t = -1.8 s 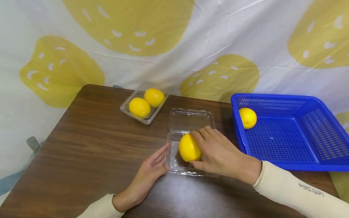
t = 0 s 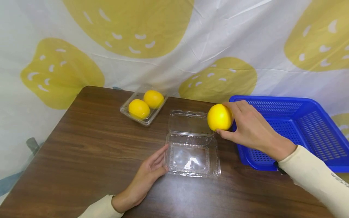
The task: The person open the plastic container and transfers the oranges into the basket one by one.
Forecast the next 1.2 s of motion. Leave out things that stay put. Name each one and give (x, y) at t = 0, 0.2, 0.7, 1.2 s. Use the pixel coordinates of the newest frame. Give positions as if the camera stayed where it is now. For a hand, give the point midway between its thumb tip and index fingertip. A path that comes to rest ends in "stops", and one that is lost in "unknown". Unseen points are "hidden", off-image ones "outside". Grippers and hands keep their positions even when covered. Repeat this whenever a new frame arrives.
yellow citrus fruit: (220, 118) (225, 115) (238, 108) (250, 105)
right hand: (220, 118) (225, 115) (236, 109) (249, 106)

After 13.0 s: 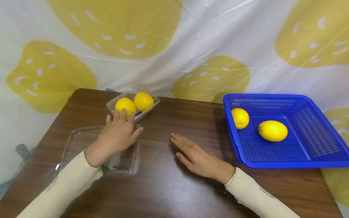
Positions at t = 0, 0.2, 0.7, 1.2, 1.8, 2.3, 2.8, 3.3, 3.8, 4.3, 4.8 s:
clear plastic clamshell container with two yellow fruits: (134, 105) (140, 107) (151, 116) (158, 120) (166, 126) (170, 129) (171, 131) (173, 137) (174, 140) (178, 142) (177, 142)
left hand: (143, 119) (151, 125) (171, 142) (186, 147) (200, 158) (190, 137) (179, 134) (181, 141) (185, 154) (187, 153) (194, 147)

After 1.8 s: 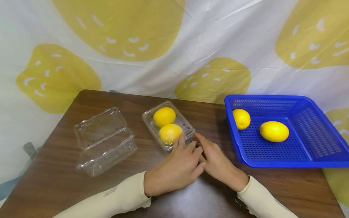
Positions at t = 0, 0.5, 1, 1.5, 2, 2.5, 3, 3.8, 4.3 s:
clear plastic clamshell container with two yellow fruits: (168, 125) (172, 128) (173, 131) (175, 136) (176, 140) (180, 141) (179, 142) (179, 142) (183, 143)
left hand: (202, 157) (192, 136) (181, 134) (183, 141) (187, 153) (189, 152) (196, 147) (203, 149) (208, 150)
right hand: (195, 140) (201, 142) (194, 149) (196, 148) (201, 149) (203, 149) (202, 152) (202, 154) (206, 156)

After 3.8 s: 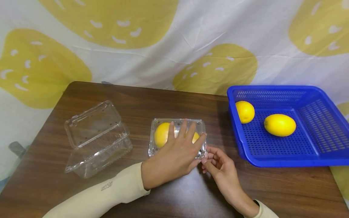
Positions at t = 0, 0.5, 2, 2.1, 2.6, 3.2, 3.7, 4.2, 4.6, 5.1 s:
clear plastic clamshell container with two yellow fruits: (178, 139) (182, 140) (187, 146) stops
left hand: (203, 146) (209, 147) (214, 148) (215, 148) (215, 148) (206, 154) (200, 156) (194, 157) (188, 157) (183, 158)
right hand: (202, 151) (207, 153) (213, 161) (213, 161) (214, 161) (214, 160) stops

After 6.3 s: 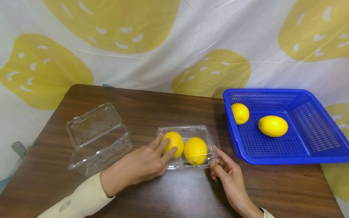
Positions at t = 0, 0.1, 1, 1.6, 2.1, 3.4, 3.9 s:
clear plastic clamshell container with two yellow fruits: (185, 147) (185, 147) (184, 146) (182, 140) (181, 136) stops
left hand: (173, 152) (172, 151) (161, 124) (163, 128) (162, 126) (161, 131) (159, 140)

